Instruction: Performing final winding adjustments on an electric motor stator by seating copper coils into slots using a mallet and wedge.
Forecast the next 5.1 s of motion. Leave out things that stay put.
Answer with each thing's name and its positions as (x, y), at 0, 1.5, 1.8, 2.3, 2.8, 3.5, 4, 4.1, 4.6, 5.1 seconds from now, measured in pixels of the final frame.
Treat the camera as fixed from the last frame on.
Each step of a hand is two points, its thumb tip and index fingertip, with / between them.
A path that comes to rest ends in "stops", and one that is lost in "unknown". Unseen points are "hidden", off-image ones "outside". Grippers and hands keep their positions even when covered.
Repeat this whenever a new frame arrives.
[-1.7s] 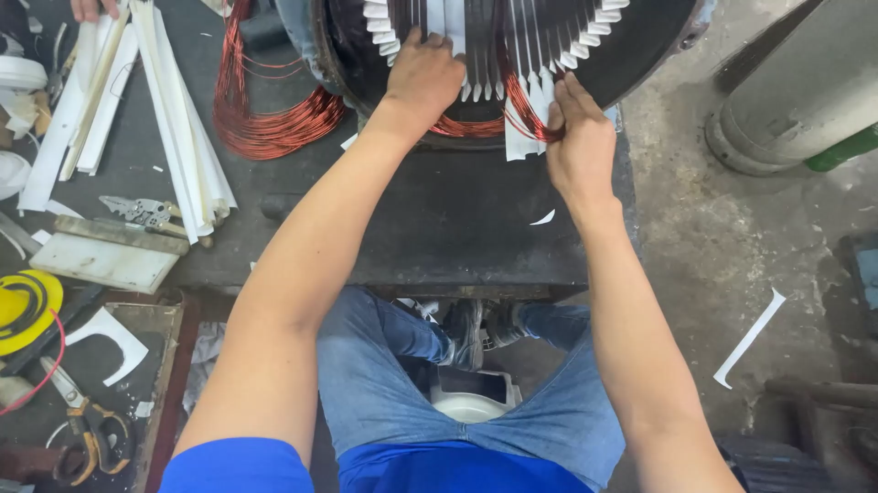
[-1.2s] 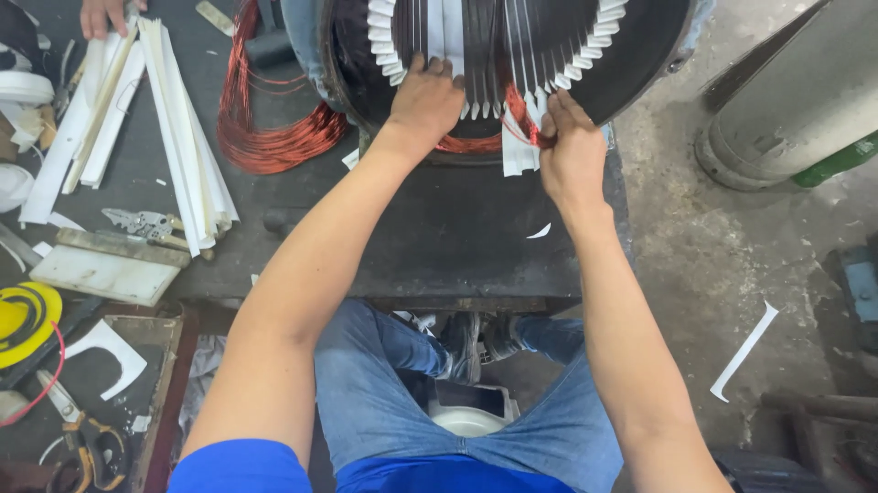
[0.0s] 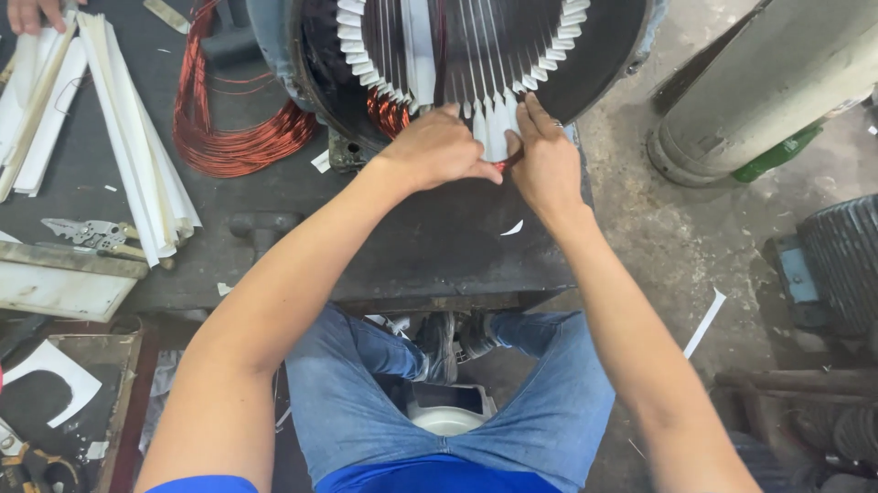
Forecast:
copper wire coil: (499, 164) (457, 135) (467, 147) (460, 147) (453, 140) (457, 132) (445, 142) (444, 140) (449, 143) (447, 147)
left hand: (500, 185)/(452, 170) (403, 92)/(427, 109) (407, 87)/(441, 86) (400, 95)/(428, 112) (415, 108)/(436, 108) (413, 93)/(445, 86) (418, 103)/(444, 85) (419, 105)/(436, 86) (419, 111)/(439, 101) (421, 120)/(442, 123)
right hand: (513, 134)/(522, 105) (483, 145)/(492, 149) (490, 155)/(497, 156) (462, 161)/(466, 154) (450, 153)/(475, 162) (453, 145)/(473, 157) (454, 157)/(480, 175) (453, 155)/(477, 175) stops

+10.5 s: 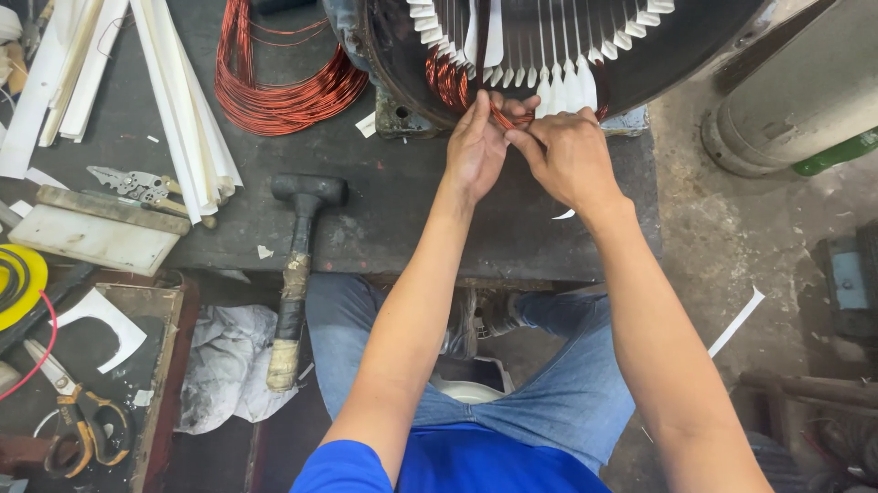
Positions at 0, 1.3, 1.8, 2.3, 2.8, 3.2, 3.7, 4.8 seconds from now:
copper wire coil: (508, 120) (513, 124) (513, 124) (506, 116) (498, 112) (582, 131) (532, 132) (561, 135)
left hand: (482, 94)/(502, 108) (483, 92)/(502, 104) (484, 93)/(503, 106) (461, 86)/(500, 101) (487, 96)/(499, 93) (496, 102)/(495, 85) (498, 96)/(505, 99) (496, 125)/(503, 111)
right hand: (509, 135)/(536, 150) (511, 144)/(536, 143) (508, 144)/(537, 144) (518, 105)/(537, 124) (492, 37)/outside (464, 80)/(502, 39) (479, 76)/(495, 78) (478, 95)/(486, 102)

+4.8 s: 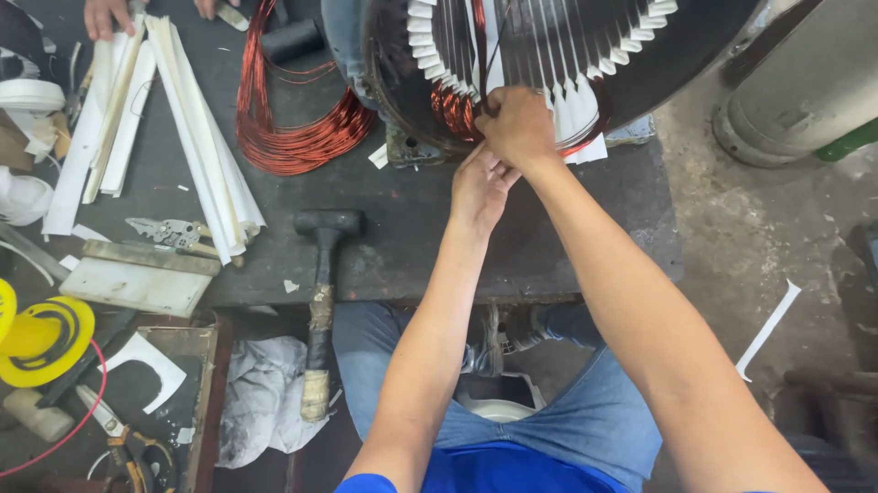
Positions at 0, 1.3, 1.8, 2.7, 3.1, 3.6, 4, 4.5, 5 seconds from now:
copper wire coil: (562, 149) (556, 147) (555, 145) (523, 131) (522, 130) (520, 131) (512, 132) (514, 133) (503, 145)
left hand: (498, 146)/(503, 131) (465, 147)/(459, 149) (472, 147)/(466, 140) (480, 144)/(488, 114) stops
right hand: (477, 120)/(486, 125) (479, 111)/(483, 112) (472, 116)/(476, 116) (498, 148)/(494, 132) (500, 149)/(492, 134) (506, 149)/(495, 130) (504, 151)/(491, 130) (504, 150)/(491, 132) (512, 100)/(500, 78)

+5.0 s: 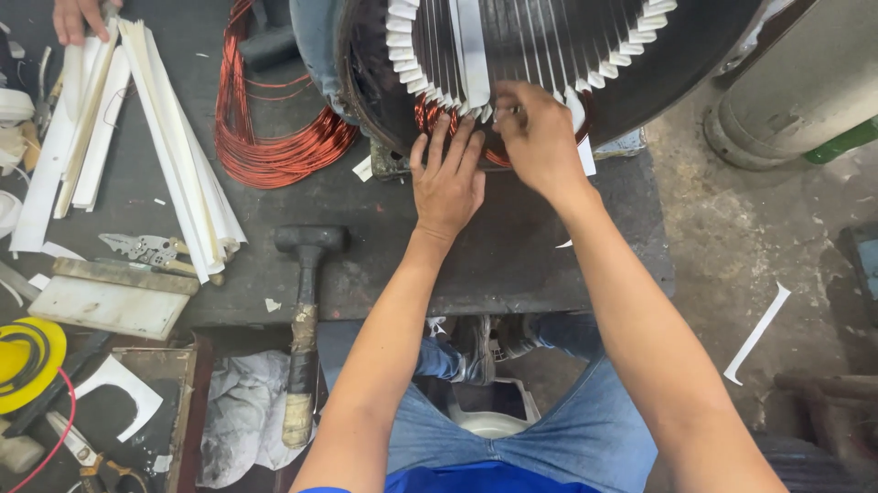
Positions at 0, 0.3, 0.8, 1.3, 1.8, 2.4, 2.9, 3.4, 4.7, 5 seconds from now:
white paper guide strip: (457, 48) (457, 48) (446, 38) (473, 45) (561, 67) (549, 65) (554, 64) (523, 59) (555, 49) (553, 54)
white paper guide strip: (475, 52) (466, 32) (485, 29) (508, 27) (609, 57) (590, 56) (592, 55) (594, 53) (582, 28) (610, 38)
right hand: (506, 114)/(493, 91) (473, 84)/(474, 65) (451, 102)/(468, 88) (508, 63)/(511, 67) (629, 125)/(639, 147) (622, 118)/(618, 147) (633, 112)/(623, 143) (639, 117)/(619, 135) (582, 82)/(592, 64) (610, 55)/(624, 22)

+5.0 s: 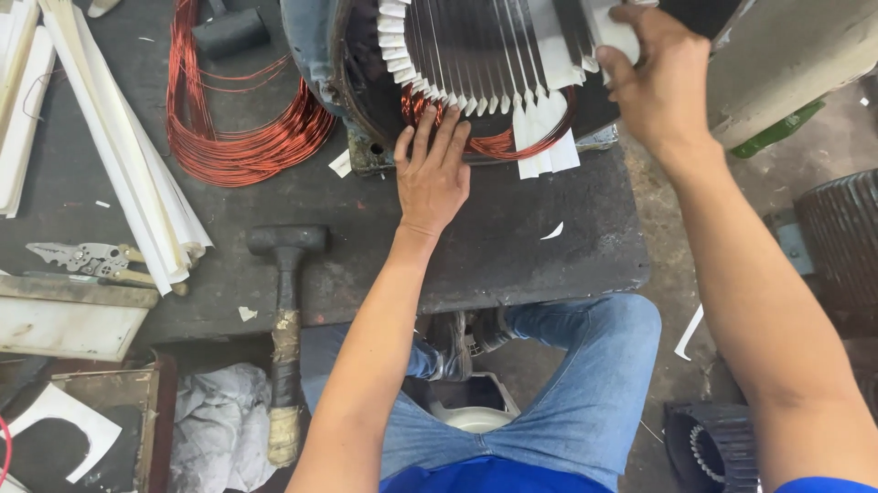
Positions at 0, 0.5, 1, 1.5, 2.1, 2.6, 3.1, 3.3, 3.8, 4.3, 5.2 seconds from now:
white paper guide strip: (553, 44) (550, 42) (542, 14) outside outside (555, 19) stops
white paper guide strip: (608, 30) (575, 28) outside outside outside (575, 18) stops
left hand: (455, 153)/(467, 124) (456, 154)/(468, 125) (457, 155)/(468, 125) (455, 153)/(466, 124) (455, 154)/(467, 126) (458, 160)/(463, 122) (496, 167)/(480, 147) (499, 159)/(482, 147) (505, 163)/(483, 140) (504, 155)/(477, 142) (503, 151)/(474, 144)
right hand: (596, 49)/(610, 17) (593, 84)/(581, 68) (569, 74)/(547, 48) (576, 125)/(551, 55) (576, 78)/(544, 51) (500, 170)/(511, 155) (503, 167)/(514, 156) (512, 169)/(518, 154) (520, 160)/(540, 148) (516, 153)/(536, 141) (526, 143)/(549, 134)

